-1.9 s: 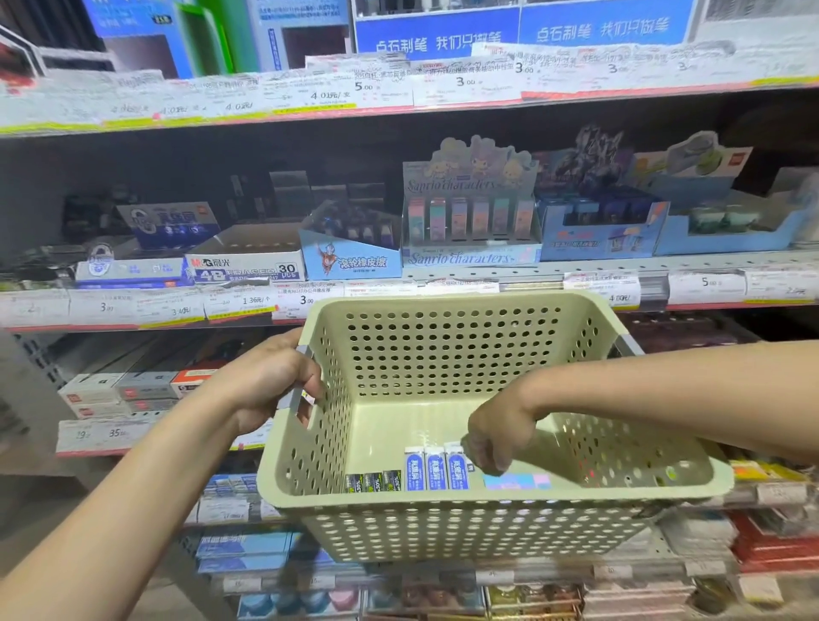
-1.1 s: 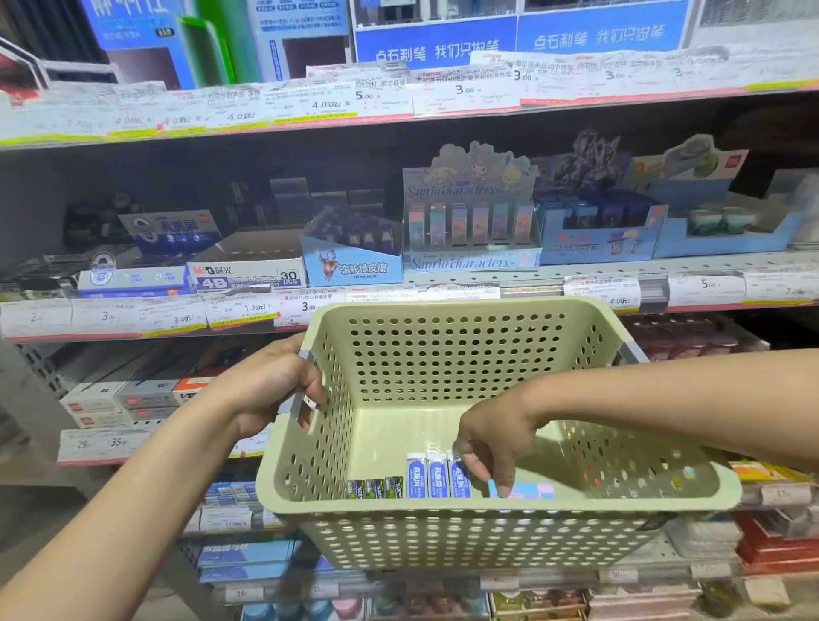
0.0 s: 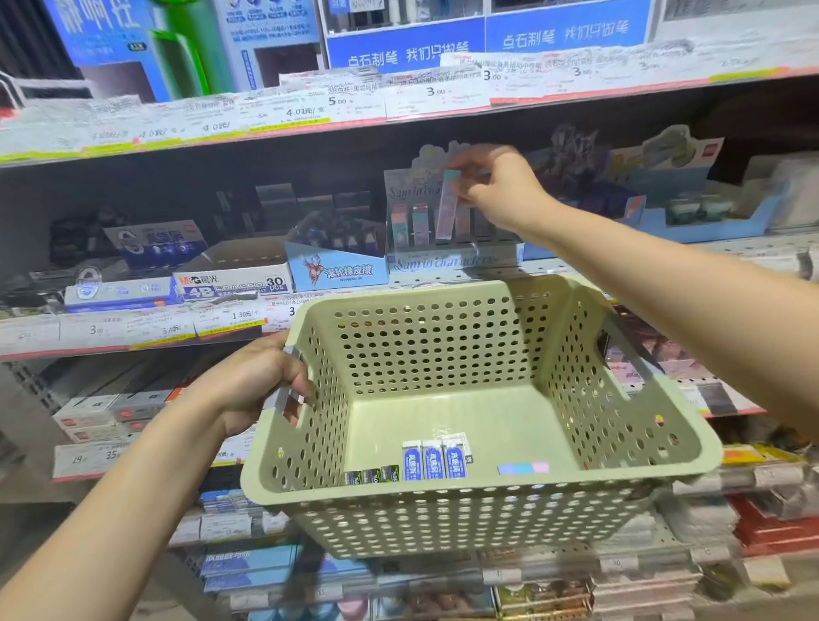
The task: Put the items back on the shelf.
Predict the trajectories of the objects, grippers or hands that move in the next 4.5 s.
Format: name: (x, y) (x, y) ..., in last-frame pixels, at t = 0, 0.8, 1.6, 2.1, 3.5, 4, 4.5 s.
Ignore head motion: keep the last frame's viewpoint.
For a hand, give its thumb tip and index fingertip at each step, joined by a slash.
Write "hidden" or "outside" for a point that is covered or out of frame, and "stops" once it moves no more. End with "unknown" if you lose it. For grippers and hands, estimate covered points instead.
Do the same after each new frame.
slim lilac eraser with blue tip: (447, 205) (441, 217) (441, 222) stops
left hand: (310, 395)/(328, 364) (307, 391)/(330, 355) (301, 388)/(331, 353) (296, 390)/(326, 358) (296, 388)/(329, 353) (302, 390)/(324, 351) (295, 387)/(323, 351)
right hand: (460, 186)/(444, 173) (450, 190)/(435, 181) (449, 205)/(436, 194) (447, 204)/(440, 202) (448, 205)/(443, 205) (446, 203)/(432, 198) (450, 212)/(439, 211)

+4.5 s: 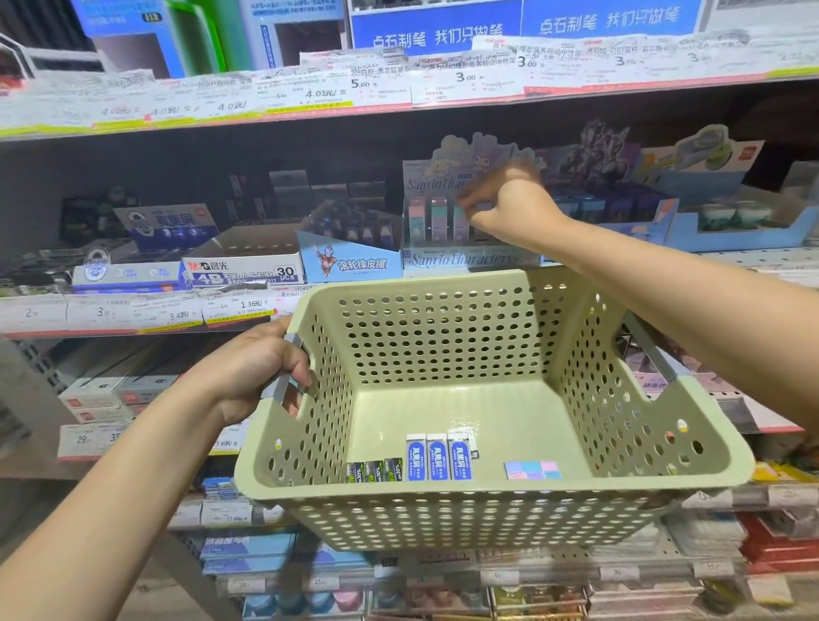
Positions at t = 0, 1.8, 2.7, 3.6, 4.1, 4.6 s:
slim pink pastel eraser: (514, 471) (509, 484) (489, 345) (486, 206) (482, 213) (484, 219)
right hand: (471, 207)/(459, 206) (511, 485)/(511, 474) (478, 318)/(470, 329) (501, 191)/(480, 172) (491, 210)/(476, 190) (491, 198)/(478, 191)

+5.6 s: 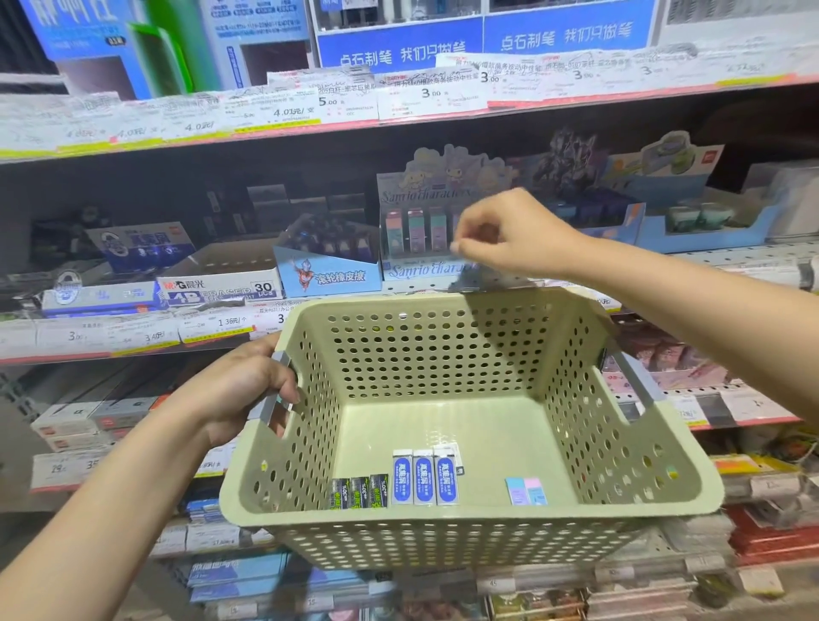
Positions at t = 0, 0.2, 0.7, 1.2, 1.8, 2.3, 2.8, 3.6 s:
slim lilac eraser with blue tip: (517, 492) (517, 492) (517, 492) (524, 491) (490, 440) (480, 298) (486, 218) (484, 219)
right hand: (454, 242)/(457, 254) (466, 327)/(477, 342) (512, 464)/(512, 458) (520, 481)/(519, 475) (476, 406)/(467, 420) (477, 277)/(455, 271) (490, 204)/(483, 186) (487, 207)/(482, 192)

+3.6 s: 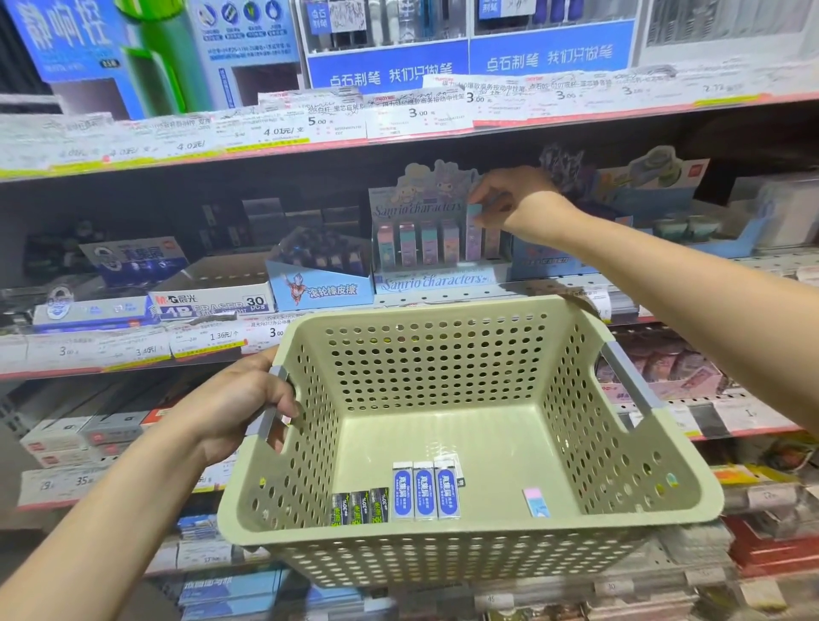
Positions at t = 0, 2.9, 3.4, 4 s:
slim blue eraser with pink tip: (536, 502) (528, 503) (459, 350) (500, 226)
right hand: (478, 220)/(472, 206) (515, 491)/(524, 497) (467, 331)/(462, 339) (510, 209)/(506, 195)

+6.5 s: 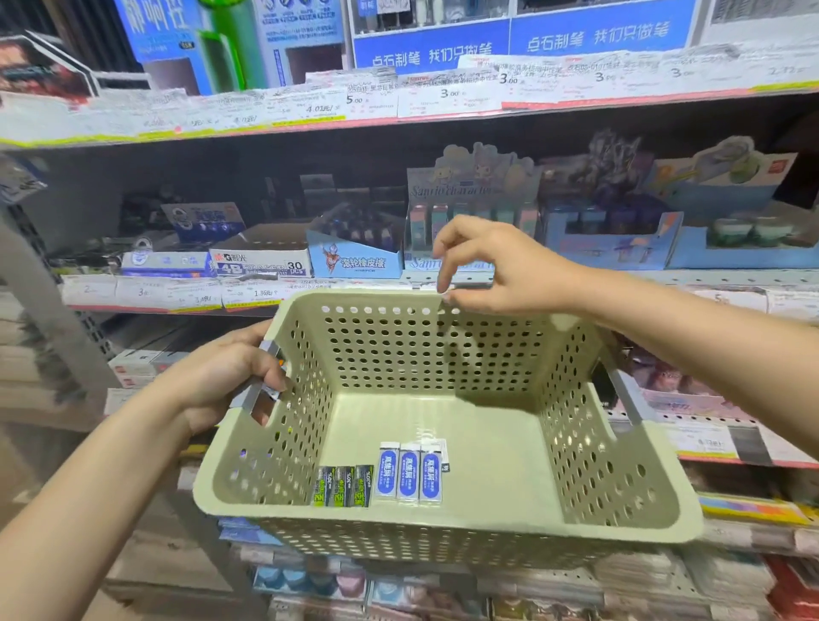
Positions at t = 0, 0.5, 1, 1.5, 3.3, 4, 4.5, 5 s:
light green perforated plastic basket: (442, 429) (345, 442) (171, 486) (108, 480) (77, 399) (118, 384) stops
pair of blue and white erasers: (420, 472) (420, 472) (420, 472) (420, 472) (173, 444) (156, 350) (161, 234) (175, 243)
left hand: (286, 394)/(315, 354) (147, 429)/(198, 376) outside/(8, 397) outside outside/(17, 333) outside/(44, 317) stops
right hand: (446, 295)/(442, 295) (387, 315)/(367, 321) (267, 327)/(221, 341) (202, 333)/(152, 345) (128, 439)/(150, 421) (88, 365)/(121, 330) (140, 236)/(166, 231) (162, 252)/(177, 248)

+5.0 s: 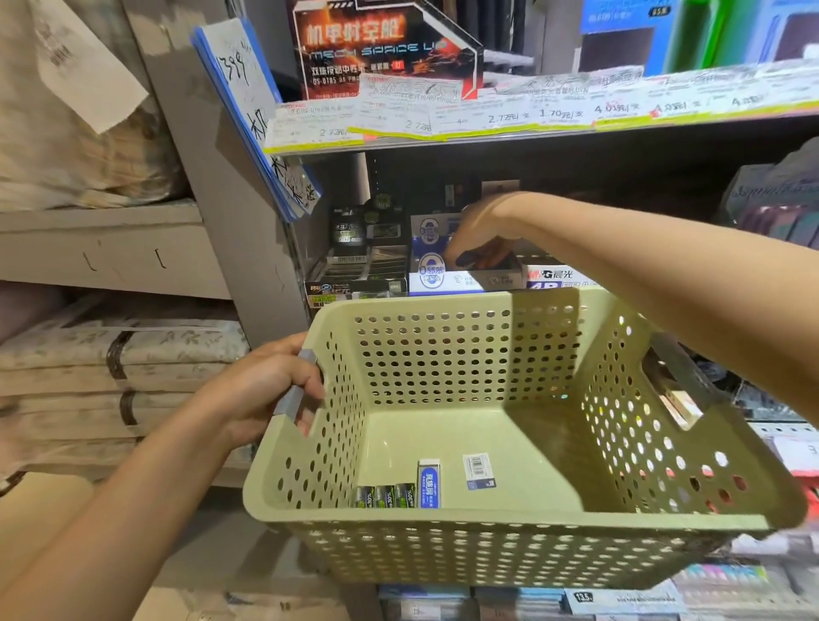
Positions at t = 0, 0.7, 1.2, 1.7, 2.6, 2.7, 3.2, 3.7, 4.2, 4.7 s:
blue and white eraser: (429, 485) (429, 485) (429, 485) (429, 485) (429, 485) (429, 485) (429, 485) (429, 485) (438, 486) (452, 402)
right hand: (449, 271)/(454, 266) (468, 265)/(444, 255) (441, 260)/(442, 251) (443, 256)/(442, 251) (436, 254)/(439, 244) (436, 255)/(432, 247) (436, 196)/(432, 208) (447, 447)/(427, 439) (443, 472)/(419, 473) (469, 406)/(460, 398)

